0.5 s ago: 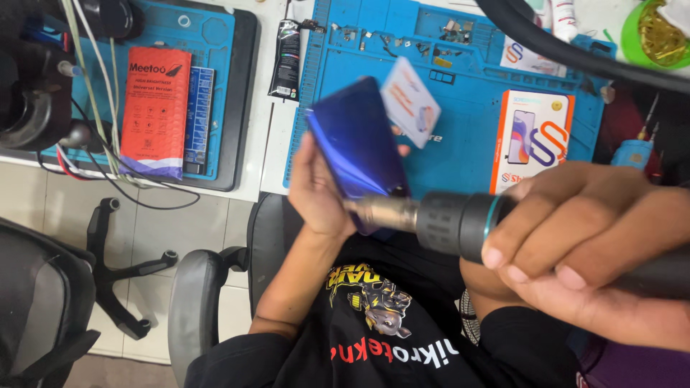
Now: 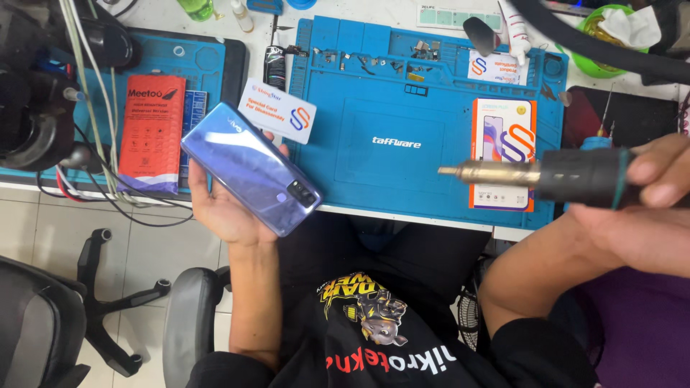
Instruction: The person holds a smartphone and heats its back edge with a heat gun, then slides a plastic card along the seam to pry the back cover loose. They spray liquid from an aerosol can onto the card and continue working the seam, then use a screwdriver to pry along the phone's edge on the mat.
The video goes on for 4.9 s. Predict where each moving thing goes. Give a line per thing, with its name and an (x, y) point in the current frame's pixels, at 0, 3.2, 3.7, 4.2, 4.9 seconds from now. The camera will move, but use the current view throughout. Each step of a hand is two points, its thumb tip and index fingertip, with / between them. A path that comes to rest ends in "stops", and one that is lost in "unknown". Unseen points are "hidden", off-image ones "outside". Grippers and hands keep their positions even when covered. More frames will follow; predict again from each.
blue-purple Vivo smartphone: (251, 169) (385, 180) (364, 180) (323, 172) (263, 179)
white ShineStar plastic pry card: (277, 110) (444, 148) (418, 151) (376, 138) (303, 134)
green Relife aerosol can: hidden hidden hidden (619, 74) (432, 137)
left hand: (190, 161)/(231, 123) (346, 135)/(390, 108) (325, 134)/(369, 112) (272, 139)/(315, 105) (206, 152)/(242, 114)

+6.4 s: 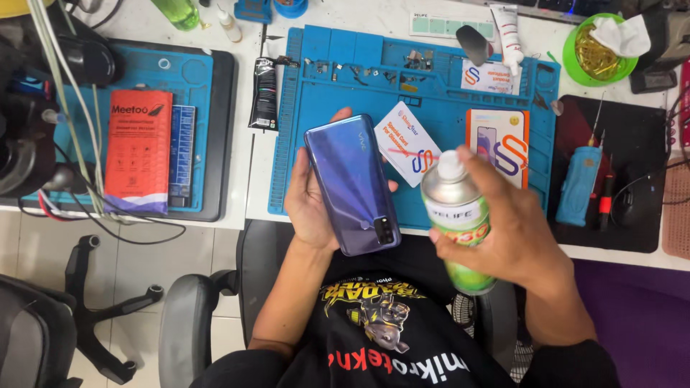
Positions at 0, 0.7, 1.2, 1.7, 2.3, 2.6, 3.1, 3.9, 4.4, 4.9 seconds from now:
blue-purple Vivo smartphone: (353, 184) (360, 192) (338, 193) (337, 224) (370, 275) (372, 299) (370, 324) (362, 236) (370, 235) (373, 235)
white ShineStar plastic pry card: (406, 143) (412, 152) (387, 150) (394, 191) (427, 253) (427, 278) (428, 309) (416, 207) (419, 202) (423, 202)
green Relife aerosol can: (460, 230) (463, 231) (491, 153) (498, 134) (492, 131) (492, 131) (492, 131) (485, 252) stops
left hand: (297, 146)/(345, 109) (307, 154)/(355, 120) (283, 159)/(327, 123) (285, 182)/(333, 149) (334, 221)/(379, 212) (331, 248)/(376, 241) (329, 274)/(373, 271) (320, 186)/(357, 170) (322, 190)/(360, 174) (326, 190)/(365, 175)
right hand: (439, 232)/(468, 154) (439, 234)/(455, 157) (455, 160)/(552, 95) (462, 158)/(583, 111) (416, 243)/(411, 240) (416, 269)/(410, 272) (416, 290)/(413, 297) (461, 257)/(479, 179) (452, 269)/(443, 194) (451, 267)/(447, 191)

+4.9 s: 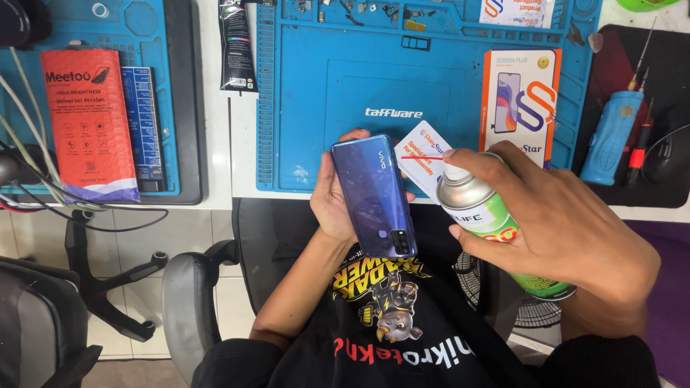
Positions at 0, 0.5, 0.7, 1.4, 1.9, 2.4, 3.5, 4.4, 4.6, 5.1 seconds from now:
blue-purple Vivo smartphone: (374, 197) (348, 209) (347, 227) (381, 274) (377, 281) (376, 281) (381, 285) (386, 285) stops
white ShineStar plastic pry card: (428, 160) (408, 173) (405, 191) (442, 256) (432, 263) (431, 261) (435, 268) (444, 256) (443, 250) (440, 238)
green Relife aerosol can: (499, 226) (522, 66) (519, 63) (515, 78) stops
left hand: (321, 152)/(363, 132) (293, 165)/(338, 141) (293, 178)/(338, 163) (341, 213)/(394, 222) (339, 223)/(389, 232) (336, 223)/(389, 229) (345, 220)/(402, 242) (357, 221)/(415, 240) (357, 221)/(412, 241) (349, 220)/(410, 237)
right hand: (460, 231)/(458, 150) (475, 82)/outside (484, 80)/(644, 46) (424, 250)/(421, 245) (415, 253)/(412, 257) (415, 252)/(411, 257) (417, 256)/(415, 261) (422, 247)/(424, 255) (420, 243)/(429, 252) (427, 236)/(435, 234)

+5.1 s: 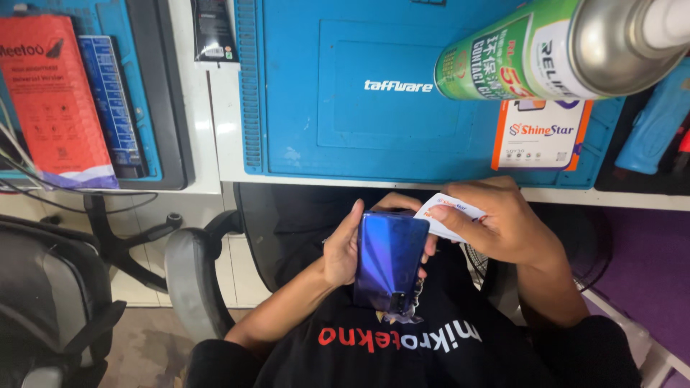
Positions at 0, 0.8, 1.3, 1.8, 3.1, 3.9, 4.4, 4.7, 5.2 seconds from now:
blue-purple Vivo smartphone: (389, 263) (393, 265) (391, 262) (357, 205) (360, 183) (334, 169) (348, 192) (344, 163) (315, 166)
white ShineStar plastic pry card: (448, 217) (434, 213) (432, 202) (432, 141) (451, 127) (436, 142) (442, 182) (440, 198) (426, 199)
green Relife aerosol can: (544, 52) (544, 52) (544, 52) (544, 52) (523, 232) (554, 49) (552, 72) stops
left hand: (352, 196)/(417, 214) (364, 198)/(429, 219) (359, 189)/(429, 212) (339, 133)/(408, 167) (356, 110)/(414, 126) (345, 112)/(385, 136) (370, 132)/(404, 144) (240, 174)/(327, 98) (292, 207)/(323, 131)
right hand: (435, 215)/(443, 212) (414, 215)/(430, 211) (410, 203)/(424, 193) (524, 94)/outside (518, 213)/(531, 113) (529, 51)/outside (424, 187)/(426, 170) (421, 187)/(426, 174) (423, 180)/(416, 177)

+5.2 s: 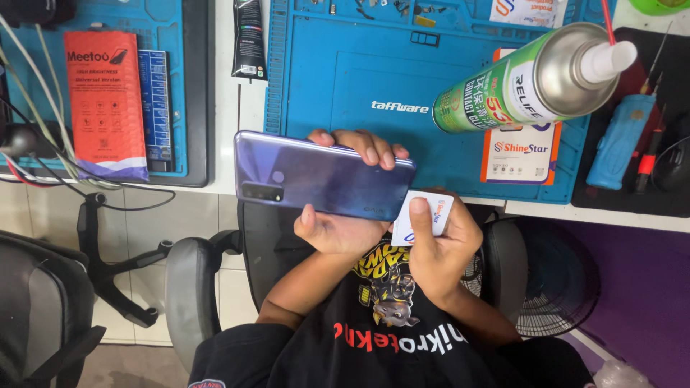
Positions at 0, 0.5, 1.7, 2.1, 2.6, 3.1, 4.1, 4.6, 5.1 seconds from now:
blue-purple Vivo smartphone: (323, 176) (310, 189) (305, 201) (302, 203) (298, 202) (303, 181) (297, 197) (307, 190) (300, 205)
white ShineStar plastic pry card: (422, 219) (412, 223) (413, 225) (409, 219) (406, 216) (405, 220) (405, 218) (407, 221) (404, 224)
left hand: (300, 212)/(331, 147) (285, 220)/(323, 164) (301, 234)/(335, 185) (286, 226)/(330, 187) (284, 225)/(329, 186) (275, 209)/(326, 135) (243, 215)/(308, 185) (255, 216)/(309, 165) (288, 233)/(341, 163)
right hand: (418, 200)/(412, 199) (406, 204)/(402, 206) (406, 204)/(403, 208) (404, 198)/(399, 204) (402, 195)/(396, 200) (396, 202)/(388, 209) (397, 197)/(394, 202) (403, 205)/(398, 201) (397, 203)/(394, 206)

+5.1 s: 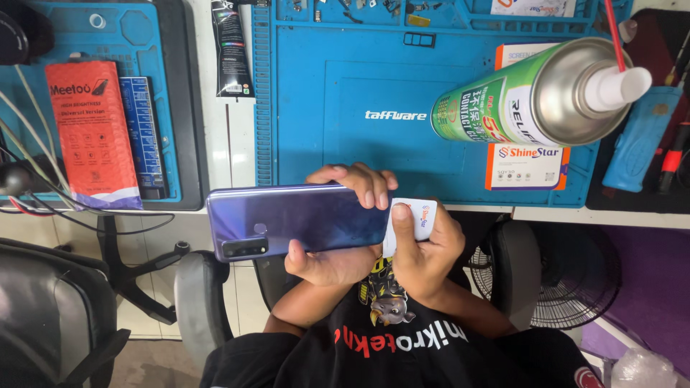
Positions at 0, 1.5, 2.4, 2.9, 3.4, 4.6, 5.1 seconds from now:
blue-purple Vivo smartphone: (299, 221) (295, 151) (294, 166) (288, 154) (289, 148) (335, 139) (332, 138)
white ShineStar plastic pry card: (410, 226) (400, 165) (405, 165) (392, 177) (391, 196) (399, 246) (388, 241)
green Relife aerosol can: (525, 99) (557, 159) (458, 224) (551, 103) (520, 78) (522, 68) (522, 68)
left hand: (288, 250)/(339, 174) (270, 167)/(316, 91) (280, 183)/(320, 105) (256, 172)/(291, 101) (251, 173)/(305, 113) (280, 131)/(377, 105) (283, 140)/(373, 106)
right hand: (402, 206)/(399, 208) (503, 168)/(634, 116) (426, 223)/(447, 154) (523, 113)/outside (469, 123)/(626, 64) (394, 221)/(386, 207) (395, 226)/(384, 207)

